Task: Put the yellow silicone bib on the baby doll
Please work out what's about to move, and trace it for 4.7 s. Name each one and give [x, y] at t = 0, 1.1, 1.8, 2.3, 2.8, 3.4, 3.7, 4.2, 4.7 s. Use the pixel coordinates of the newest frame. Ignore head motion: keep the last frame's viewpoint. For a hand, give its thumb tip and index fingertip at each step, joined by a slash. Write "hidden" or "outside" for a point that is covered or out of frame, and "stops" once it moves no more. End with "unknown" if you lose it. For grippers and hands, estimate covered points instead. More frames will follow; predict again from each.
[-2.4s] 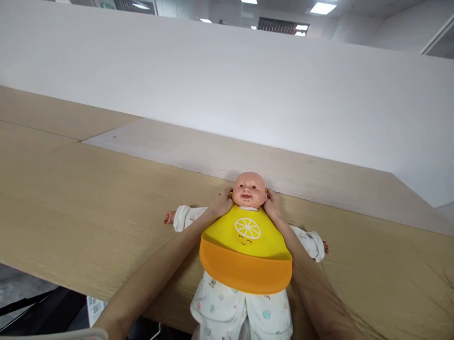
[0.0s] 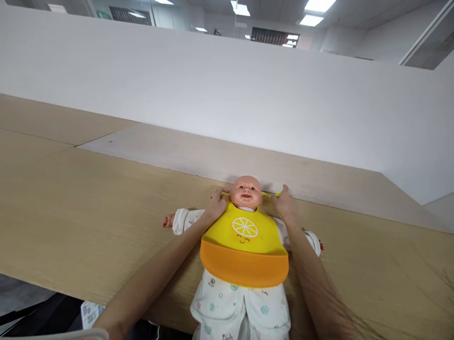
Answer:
yellow silicone bib: [244, 245] [241, 242] [241, 235] [239, 222] stops
left hand: [225, 196]/[230, 194] [224, 196]/[227, 197] [222, 195]/[226, 192] [226, 184]/[229, 182] [225, 188]/[223, 181] [223, 196]/[224, 193] [224, 197]/[224, 190] [227, 191]/[221, 192] [224, 196]/[222, 191]

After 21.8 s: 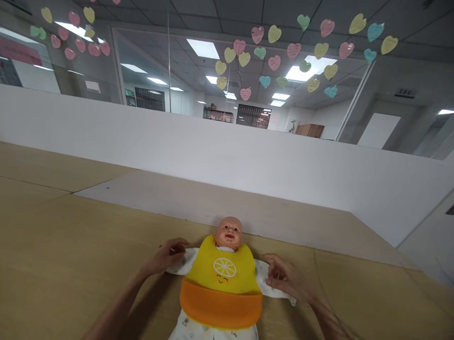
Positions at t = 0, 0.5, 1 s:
right hand: [267, 283]/[260, 260] [279, 287]/[274, 278] [285, 265]/[282, 260]

